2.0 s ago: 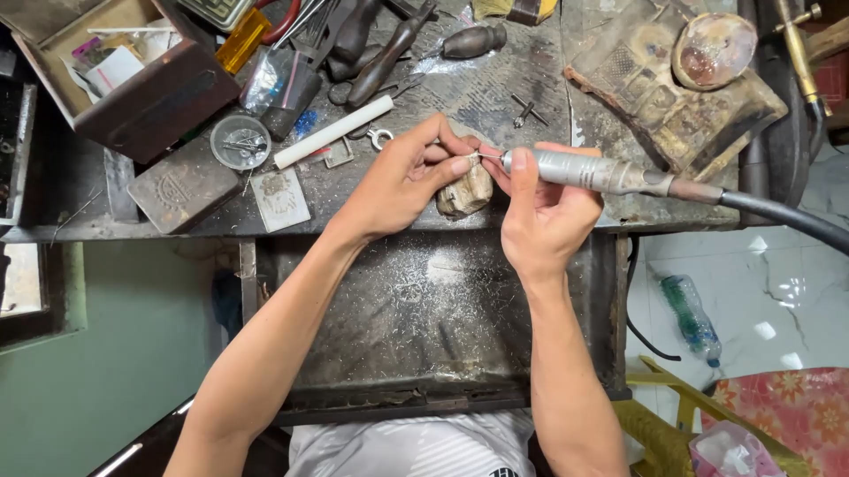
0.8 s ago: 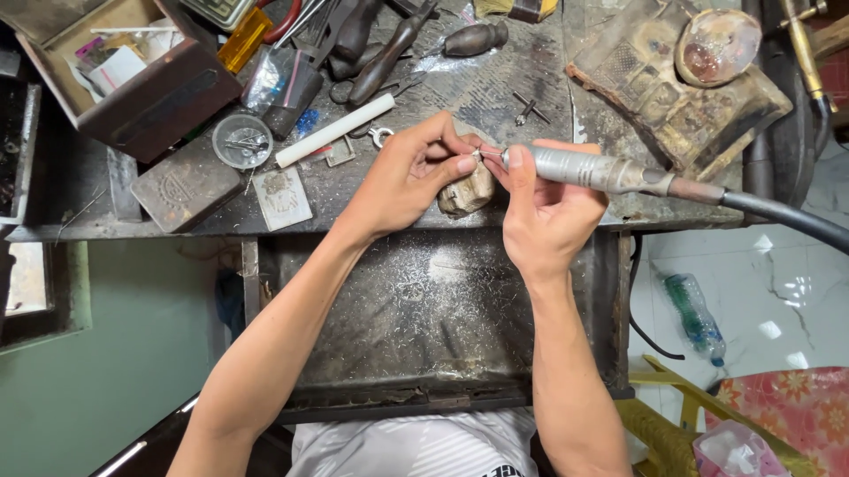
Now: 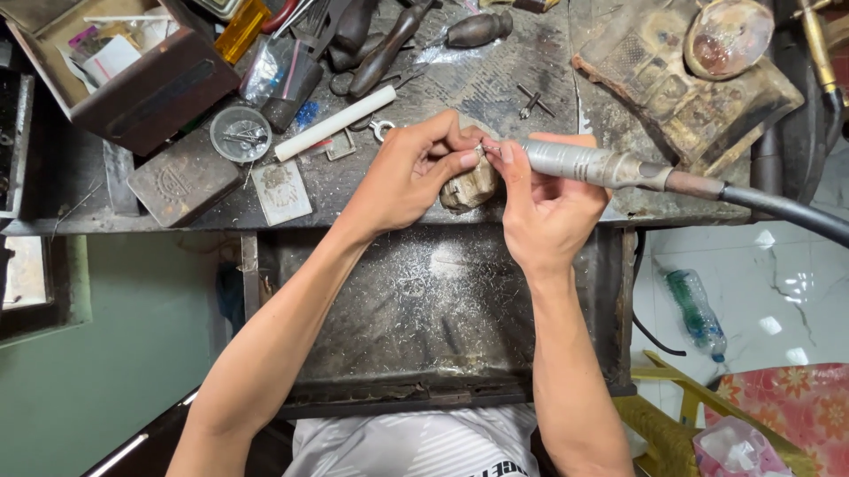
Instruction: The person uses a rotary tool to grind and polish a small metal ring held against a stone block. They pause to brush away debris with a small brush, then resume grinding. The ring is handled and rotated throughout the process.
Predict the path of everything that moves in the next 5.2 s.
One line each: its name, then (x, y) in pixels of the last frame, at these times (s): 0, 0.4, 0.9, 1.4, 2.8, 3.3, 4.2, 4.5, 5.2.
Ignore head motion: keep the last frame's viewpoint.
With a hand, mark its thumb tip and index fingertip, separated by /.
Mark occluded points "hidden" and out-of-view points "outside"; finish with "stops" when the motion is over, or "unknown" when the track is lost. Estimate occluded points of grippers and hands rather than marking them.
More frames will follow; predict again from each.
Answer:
silver rotary tool handpiece: (597, 166) (597, 162) (601, 166) (600, 168) (602, 162) (591, 166) (609, 178) (617, 190) (556, 209)
small silver ring: (478, 150) (478, 150) (479, 148) (477, 150) (476, 149) (476, 150) (473, 151) (428, 139) (416, 149)
white wax stick: (336, 123) (336, 123) (336, 123) (336, 123) (336, 123) (336, 123) (336, 123) (336, 123) (414, 164)
left hand: (478, 158)/(469, 159) (480, 157)/(467, 162) (483, 157)/(472, 154) (478, 156)/(470, 151) (480, 157)/(469, 156) (481, 158)/(468, 153) (476, 164)/(467, 153) (445, 151)/(433, 126) (418, 184)/(413, 184)
right hand: (510, 145)/(526, 139) (509, 143)/(524, 139) (526, 145)/(534, 139) (521, 145)/(533, 141) (517, 143)/(529, 140) (510, 144)/(525, 143) (528, 150)/(537, 146) (540, 157)/(555, 144) (496, 185)/(508, 171)

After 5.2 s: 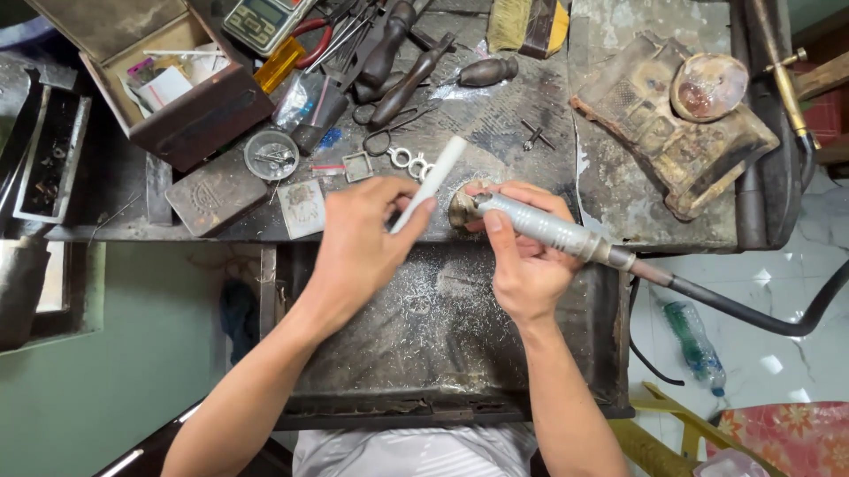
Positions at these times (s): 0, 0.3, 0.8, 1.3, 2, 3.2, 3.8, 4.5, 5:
silver rotary tool handpiece: (556, 232) (553, 226) (605, 217) (592, 199) (588, 187) (593, 177) (601, 186) (587, 191) (591, 191)
small silver ring: (430, 174) (430, 174) (430, 174) (486, 175) stops
white wax stick: (428, 187) (441, 193) (327, 150) stops
left hand: (431, 206)/(426, 205) (447, 210)/(437, 209) (427, 185)/(445, 148) (480, 179)/(488, 170) (485, 178)/(478, 181) (485, 175)/(479, 179) (484, 180)/(480, 180) (490, 186)/(479, 183) (489, 186)/(487, 173)
right hand: (502, 208)/(513, 196) (492, 207)/(504, 192) (547, 194)/(608, 179) (540, 180)/(549, 168) (525, 172)/(545, 168) (534, 164)/(539, 160) (533, 167)/(534, 164) (522, 171)/(536, 170) (527, 170)/(537, 170)

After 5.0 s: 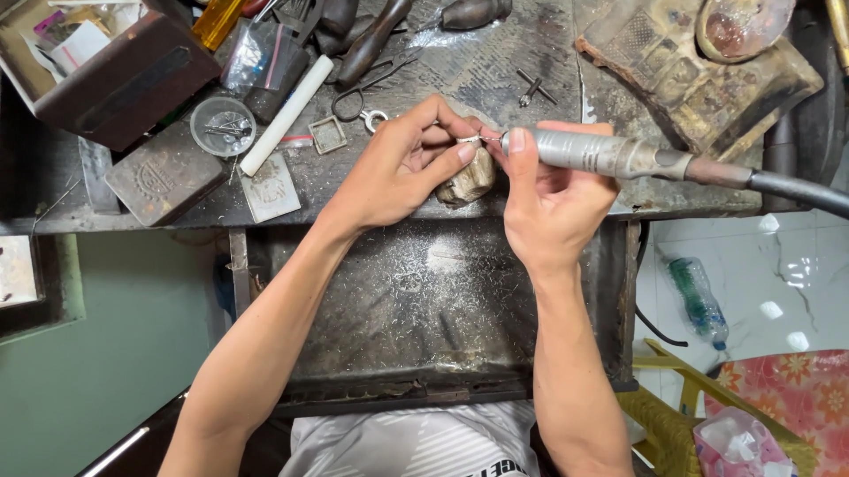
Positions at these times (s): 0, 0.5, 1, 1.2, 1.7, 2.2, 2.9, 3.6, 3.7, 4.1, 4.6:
left hand: (477, 152)/(475, 136) (475, 150)/(461, 148) stops
right hand: (522, 131)/(535, 130) (509, 131)/(528, 130) (506, 130)/(525, 132) (507, 129)/(524, 130) (519, 135)/(538, 136) (509, 136)/(532, 135) (502, 136)/(527, 135) (507, 136)/(527, 138) stops

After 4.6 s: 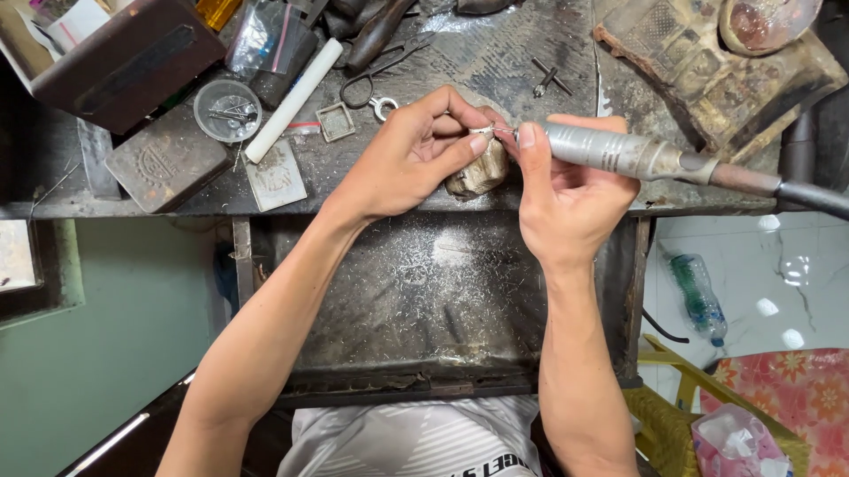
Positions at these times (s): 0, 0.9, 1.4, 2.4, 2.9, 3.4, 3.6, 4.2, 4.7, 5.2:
silver rotary tool handpiece: (617, 154) (658, 172) (664, 168) (616, 167) (583, 178) (624, 168) (644, 164) (619, 154) stops
small silver ring: (482, 131) (492, 132) (469, 129) (438, 133) (438, 133) (438, 133) (438, 133) (483, 134) (490, 134) (493, 131)
white wax stick: (293, 101) (293, 101) (293, 101) (317, 75) (429, 186) (321, 70) (281, 118) stops
left hand: (485, 143)/(480, 138) (499, 156)/(499, 114) (480, 147)/(467, 116) (309, 99)/(296, 82) (451, 161)/(447, 142) (313, 99)/(311, 51) (427, 144)/(452, 102) (475, 142)/(484, 120) (489, 140)/(489, 134) (490, 141)/(480, 139)
right hand: (529, 128)/(551, 129) (584, 132)/(591, 132) (596, 130)/(611, 125) (545, 146)/(570, 127) (511, 161)/(535, 146) (558, 144)/(608, 123) (589, 136)/(625, 120) (555, 138)/(562, 123) stops

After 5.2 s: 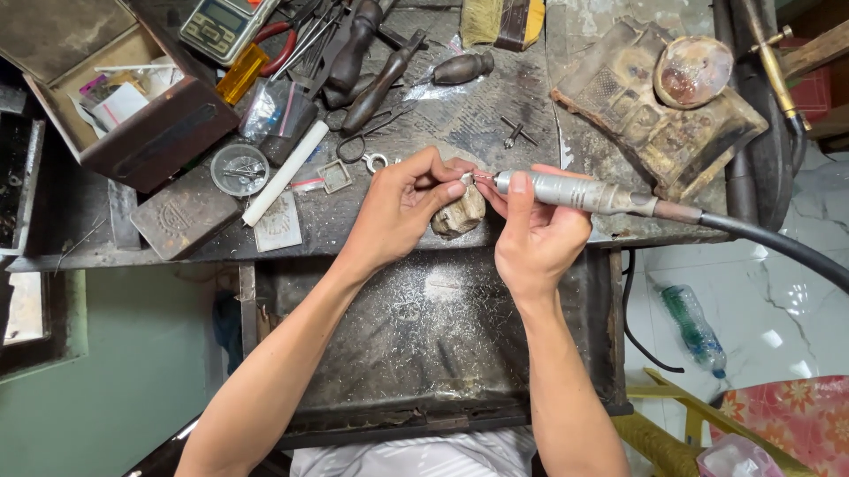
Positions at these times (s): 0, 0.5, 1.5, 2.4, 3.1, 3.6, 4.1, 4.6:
right hand: (520, 176)/(525, 169) (510, 171)/(518, 168) (506, 174)/(514, 172) (510, 174)/(515, 174) (494, 174)/(511, 171) (502, 172)/(512, 170) (504, 173)/(513, 173) (483, 173)/(504, 170)

